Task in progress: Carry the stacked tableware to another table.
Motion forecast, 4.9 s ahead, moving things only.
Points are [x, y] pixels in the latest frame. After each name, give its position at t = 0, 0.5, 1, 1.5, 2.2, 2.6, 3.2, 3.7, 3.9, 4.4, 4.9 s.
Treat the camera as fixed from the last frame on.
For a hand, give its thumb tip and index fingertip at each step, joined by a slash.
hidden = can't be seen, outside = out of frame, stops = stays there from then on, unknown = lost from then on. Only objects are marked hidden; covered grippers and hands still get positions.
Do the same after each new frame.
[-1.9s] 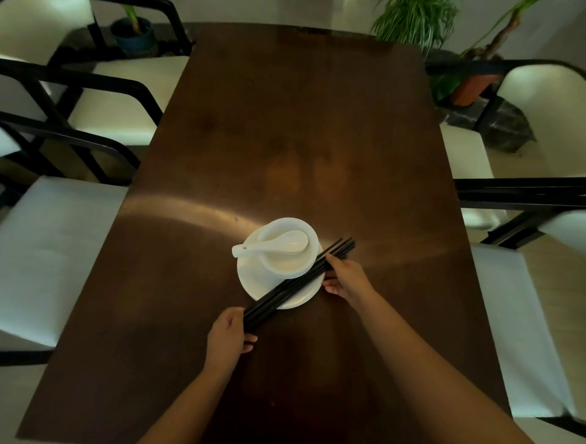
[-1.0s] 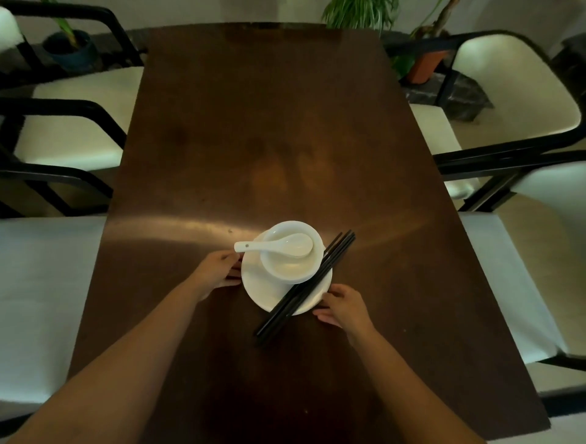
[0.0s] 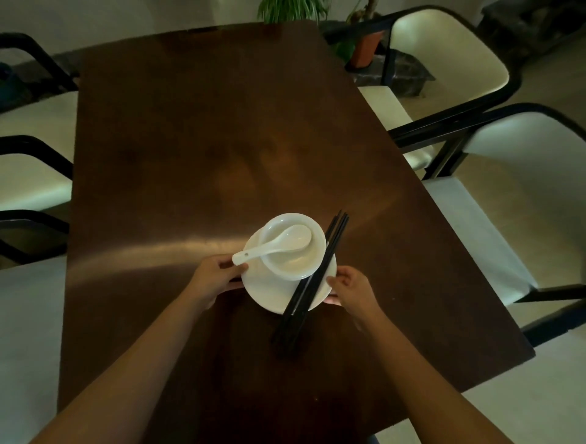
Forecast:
bundle of black chopsticks: [314, 279] [401, 303] outside outside outside outside outside outside outside outside outside
stack of white plates: [288, 270] [375, 286] outside outside outside outside outside outside outside outside outside
stack of small white bowls: [292, 246] [389, 258] outside outside outside outside outside outside outside outside outside
stack of white soup spoons: [275, 244] [371, 253] outside outside outside outside outside outside outside outside outside
left hand: [246, 264]/[248, 256] [333, 272]/[330, 258] outside outside outside outside outside outside outside outside outside
right hand: [327, 278]/[327, 271] [428, 305]/[428, 298] outside outside outside outside outside outside outside outside outside

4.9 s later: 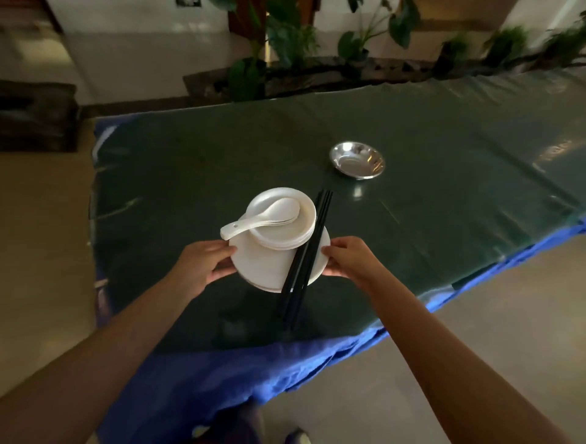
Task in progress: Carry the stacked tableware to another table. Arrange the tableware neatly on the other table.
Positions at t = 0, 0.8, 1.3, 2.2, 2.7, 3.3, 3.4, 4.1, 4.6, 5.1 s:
bundle of black chopsticks: [308, 256] [291, 224] [296, 226] [295, 226] [311, 199] [203, 197] [192, 212] [172, 227] stops
stack of white plates: [278, 249] [272, 225] [277, 229] stops
stack of small white bowls: [281, 218] [270, 202] [274, 208] stops
left hand: [235, 249]/[236, 245] [245, 232]/[247, 223] [253, 236]/[257, 231] [296, 250]/[306, 250] [308, 230]/[317, 228] [209, 234]/[212, 230] [199, 247]/[202, 243] [186, 254]/[169, 243] [196, 259]/[178, 236] [192, 250]/[180, 237]
right hand: [322, 250]/[317, 251] [300, 219]/[296, 219] [303, 221]/[300, 221] [285, 194]/[287, 195] [302, 165]/[305, 167] [196, 163]/[200, 161] [184, 180]/[187, 177] [162, 196]/[168, 196] [164, 197]/[177, 195] [220, 177]/[220, 181]

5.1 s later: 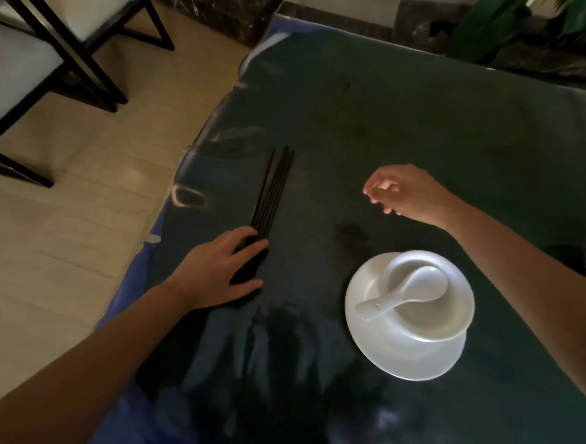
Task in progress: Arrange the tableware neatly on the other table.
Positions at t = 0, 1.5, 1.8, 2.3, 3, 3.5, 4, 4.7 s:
stack of white plates: [406, 316] [406, 316] [406, 316] [406, 316] [406, 316] [409, 318] [479, 287] [484, 280]
stack of small white bowls: [428, 296] [428, 296] [428, 296] [428, 296] [428, 296] [428, 296] [501, 263] [508, 257]
stack of white soup spoons: [405, 292] [350, 218] [325, 214] [323, 212] [329, 214] stops
left hand: [262, 277]/[262, 240] [332, 244]/[335, 242] [314, 235]/[319, 241] [314, 237]/[304, 240] [312, 256]/[294, 235] [352, 304]/[348, 323] [423, 261]/[419, 276] [459, 245]/[462, 237]
right hand: [370, 188]/[365, 196] [369, 188]/[366, 182] [335, 184]/[333, 182] [367, 183]/[363, 181] [446, 263]/[436, 259] [452, 295]/[446, 292] [515, 278]/[508, 276] [535, 268]/[519, 253]

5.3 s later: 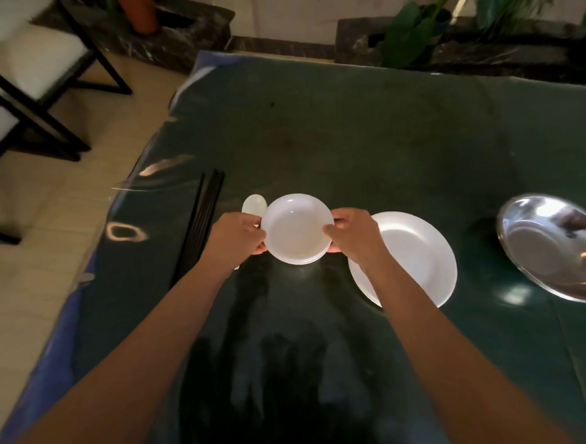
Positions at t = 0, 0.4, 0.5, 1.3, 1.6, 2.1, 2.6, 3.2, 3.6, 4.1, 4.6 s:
stack of white plates: [403, 260] [403, 260] [403, 260] [398, 262] [404, 251] [411, 226] [416, 224] stops
stack of small white bowls: [297, 229] [298, 233] [299, 233] [299, 233] [299, 233] [299, 233] [299, 233] [298, 235] [312, 210] [315, 197] [315, 197]
left hand: [257, 234]/[270, 228] [262, 239]/[269, 228] [259, 237]/[258, 227] [373, 304]/[368, 256] [378, 288]/[373, 245] [386, 256]/[381, 219] [325, 258]/[326, 222] [275, 269]/[280, 253] [285, 240]/[290, 227] [281, 198]/[276, 174] [280, 189]/[294, 181]
right hand: [326, 227]/[323, 216] [326, 227]/[327, 218] [338, 227]/[342, 216] [439, 285]/[437, 264] [445, 270]/[443, 251] [450, 244]/[449, 226] [379, 239]/[383, 213] [319, 243]/[321, 224] [332, 216]/[334, 201] [347, 195]/[347, 181] [348, 192]/[343, 178]

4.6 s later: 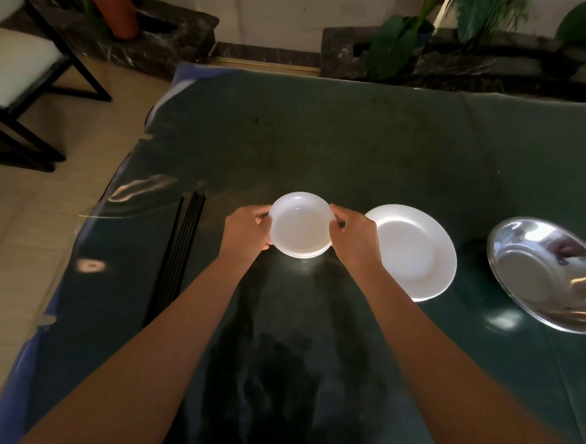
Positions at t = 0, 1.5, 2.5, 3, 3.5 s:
bundle of black chopsticks: [174, 264] [174, 264] [177, 264] [182, 270] [188, 242]
stack of white soup spoons: hidden [229, 222] [210, 214] stops
left hand: [264, 217]/[278, 207] [221, 265]/[226, 248] [171, 330]/[192, 286] [161, 348]/[189, 300] [167, 300]/[192, 272]
right hand: [335, 218]/[330, 203] [243, 190]/[233, 189] [203, 208]/[199, 190] [168, 239]/[168, 207] [174, 216]/[175, 187]

